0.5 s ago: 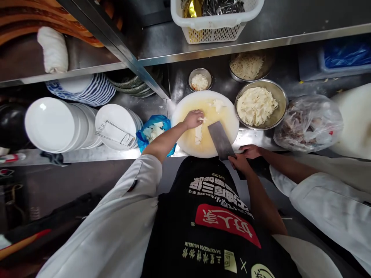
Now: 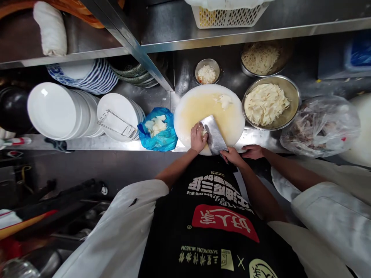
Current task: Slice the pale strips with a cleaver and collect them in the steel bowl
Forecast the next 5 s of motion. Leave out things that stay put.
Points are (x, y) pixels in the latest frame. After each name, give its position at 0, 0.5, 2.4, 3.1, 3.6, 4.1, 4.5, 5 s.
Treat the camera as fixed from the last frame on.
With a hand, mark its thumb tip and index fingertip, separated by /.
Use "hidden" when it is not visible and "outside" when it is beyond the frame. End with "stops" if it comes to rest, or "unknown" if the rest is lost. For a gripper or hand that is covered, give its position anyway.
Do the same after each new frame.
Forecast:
steel cleaver: (214, 136) (246, 123) (223, 132) (223, 135) (225, 132) (225, 133) (226, 133) (213, 135)
long pale strip: (205, 132) (261, 104) hidden hidden hidden hidden hidden hidden
small pale piece: (225, 101) (225, 101) (225, 101) (225, 101) (202, 123) (204, 123) (206, 120) (196, 124)
left hand: (206, 134)/(203, 126) (250, 108)/(249, 98) (197, 132)/(200, 130) (197, 132)/(199, 130) (197, 131)/(201, 128) (202, 126)/(204, 117) (205, 122)/(203, 123) (195, 130)/(197, 129)
right hand: (220, 151)/(224, 156) (239, 140)/(239, 143) (236, 149)/(234, 152) (231, 151)/(232, 155) (234, 149)/(235, 152) (229, 149)/(230, 152) (228, 149)/(229, 152) (223, 150)/(227, 154)

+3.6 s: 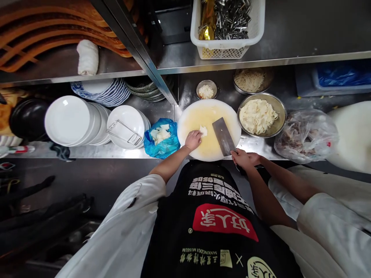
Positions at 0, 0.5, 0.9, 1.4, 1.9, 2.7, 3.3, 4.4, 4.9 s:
steel cleaver: (224, 137) (224, 138) (225, 139) (213, 141) (225, 137) (214, 139) (212, 144) (206, 143) (214, 143)
left hand: (199, 139)/(203, 136) (204, 134)/(205, 126) (206, 130)/(204, 131) (197, 138)/(199, 136) (198, 138)/(200, 136) (197, 138)/(199, 136) stops
right hand: (233, 152)/(234, 155) (229, 153)/(229, 156) (228, 153)/(229, 156) (223, 155)/(227, 159) (233, 151)/(236, 156) (220, 157)/(222, 154) (222, 160)/(223, 161) (218, 157)/(219, 158) (226, 158)/(227, 160)

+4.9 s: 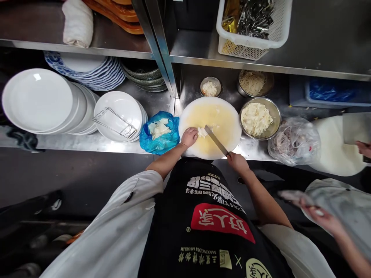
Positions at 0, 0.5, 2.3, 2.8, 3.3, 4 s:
steel cleaver: (217, 141) (230, 150) (220, 132) (219, 132) (223, 136) (244, 143)
small pale piece: (203, 131) (215, 135) hidden hidden hidden hidden
long pale strip: hidden hidden hidden (167, 126) (169, 103) (220, 121)
left hand: (197, 134)/(199, 132) (217, 137)/(219, 134) unknown
right hand: (228, 156)/(229, 158) (234, 164)/(236, 170) (215, 149)/(214, 138) (217, 151)/(218, 141) (226, 157)/(227, 146) (251, 163)/(246, 151)

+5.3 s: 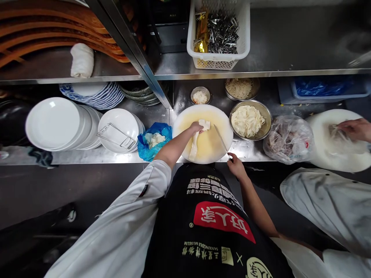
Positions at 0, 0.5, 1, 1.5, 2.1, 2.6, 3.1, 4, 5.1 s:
steel cleaver: (222, 141) (215, 146) (207, 135) (207, 135) (208, 133) (219, 137) (206, 150) (228, 141) (236, 149)
long pale strip: hidden (198, 130) (194, 139) (192, 137) (191, 138) (197, 133) (197, 133) (200, 128) (219, 133)
right hand: (228, 161)/(227, 154) (224, 163)/(222, 158) (214, 150)/(213, 146) (218, 145)/(216, 141) (219, 141)/(218, 143) (228, 151)/(228, 154) (219, 157)/(223, 160) (234, 155)/(237, 162) (242, 164)/(243, 172)

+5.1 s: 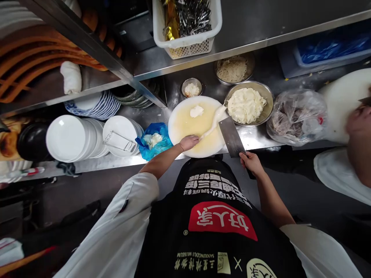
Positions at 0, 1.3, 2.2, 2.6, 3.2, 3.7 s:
steel cleaver: (232, 138) (208, 144) (232, 147) (233, 147) (231, 141) (224, 124)
long pale strip: (214, 124) (216, 121) (215, 121) (215, 121) (208, 129) (205, 131)
left hand: (196, 143)/(200, 144) (197, 143)/(199, 145) (194, 144)/(195, 144) (197, 111)/(196, 106) (196, 143)/(198, 145) (193, 146)/(196, 147)
right hand: (240, 153)/(243, 161) (213, 152)/(216, 157) (239, 161)/(240, 162) (241, 160)/(241, 163) (241, 153)/(243, 156) (236, 133)/(239, 135)

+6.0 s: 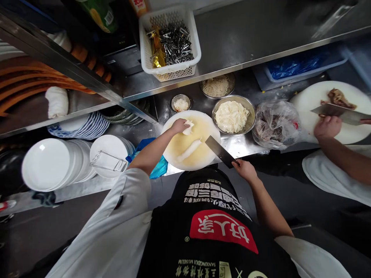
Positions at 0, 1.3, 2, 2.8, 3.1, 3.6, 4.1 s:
steel cleaver: (221, 152) (220, 148) (215, 147) (212, 149) (218, 142) (219, 143) (213, 150)
small pale piece: (188, 127) (186, 130) (198, 146) (197, 146) (200, 144) (200, 145) (200, 150)
left hand: (190, 128)/(188, 127) (189, 131)/(188, 132) (194, 152)/(196, 151) (197, 152)/(200, 152) (196, 151)/(199, 152) (197, 149)/(198, 148) (197, 153)/(197, 152)
right hand: (232, 162)/(235, 165) (230, 160)/(231, 165) (225, 159)/(228, 163) (223, 158)/(225, 162) (227, 153)/(230, 156) (228, 153)/(230, 157) (223, 163)/(225, 166)

